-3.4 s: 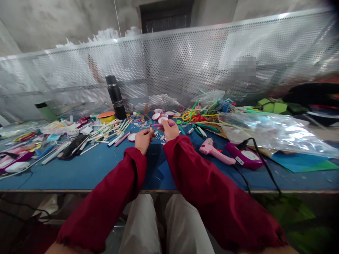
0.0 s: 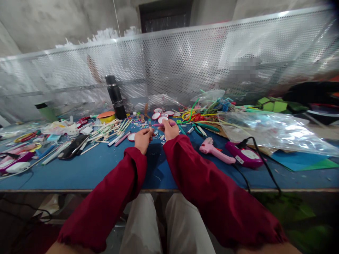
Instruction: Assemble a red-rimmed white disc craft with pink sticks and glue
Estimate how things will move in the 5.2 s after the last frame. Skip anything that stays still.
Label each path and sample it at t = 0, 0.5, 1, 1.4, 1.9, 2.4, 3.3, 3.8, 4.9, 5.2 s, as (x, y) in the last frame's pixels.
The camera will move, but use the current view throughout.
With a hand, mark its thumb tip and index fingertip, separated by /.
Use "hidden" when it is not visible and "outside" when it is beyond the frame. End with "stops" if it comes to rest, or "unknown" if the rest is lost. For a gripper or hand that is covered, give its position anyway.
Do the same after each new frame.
pink marker pen: (163, 126) (163, 126) (162, 126) (158, 125) (158, 125) (158, 125) (162, 122) (170, 128) (165, 132) (166, 132)
right hand: (162, 119)/(165, 125) (162, 118)/(164, 125) (162, 118)/(165, 124) (157, 122)/(160, 125) (158, 121)/(160, 125) (158, 122)/(161, 125) (162, 118)/(164, 122) (163, 126)/(163, 126) stops

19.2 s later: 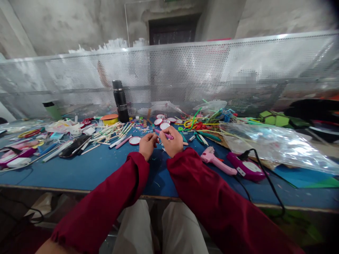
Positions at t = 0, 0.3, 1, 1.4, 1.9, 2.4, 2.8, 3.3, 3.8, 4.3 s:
pink marker pen: (166, 135) (165, 135) (164, 135) (166, 135) (165, 135) (166, 136) (166, 136) (166, 136) (166, 135) (173, 130)
right hand: (163, 132)/(163, 136) (162, 132)/(163, 135) (162, 133)/(163, 136) (163, 132)/(163, 136) (162, 133)/(163, 136) (162, 133)/(163, 137) (162, 133)/(162, 136) (162, 133)/(163, 137) (163, 133)/(163, 136) (169, 127)/(170, 129)

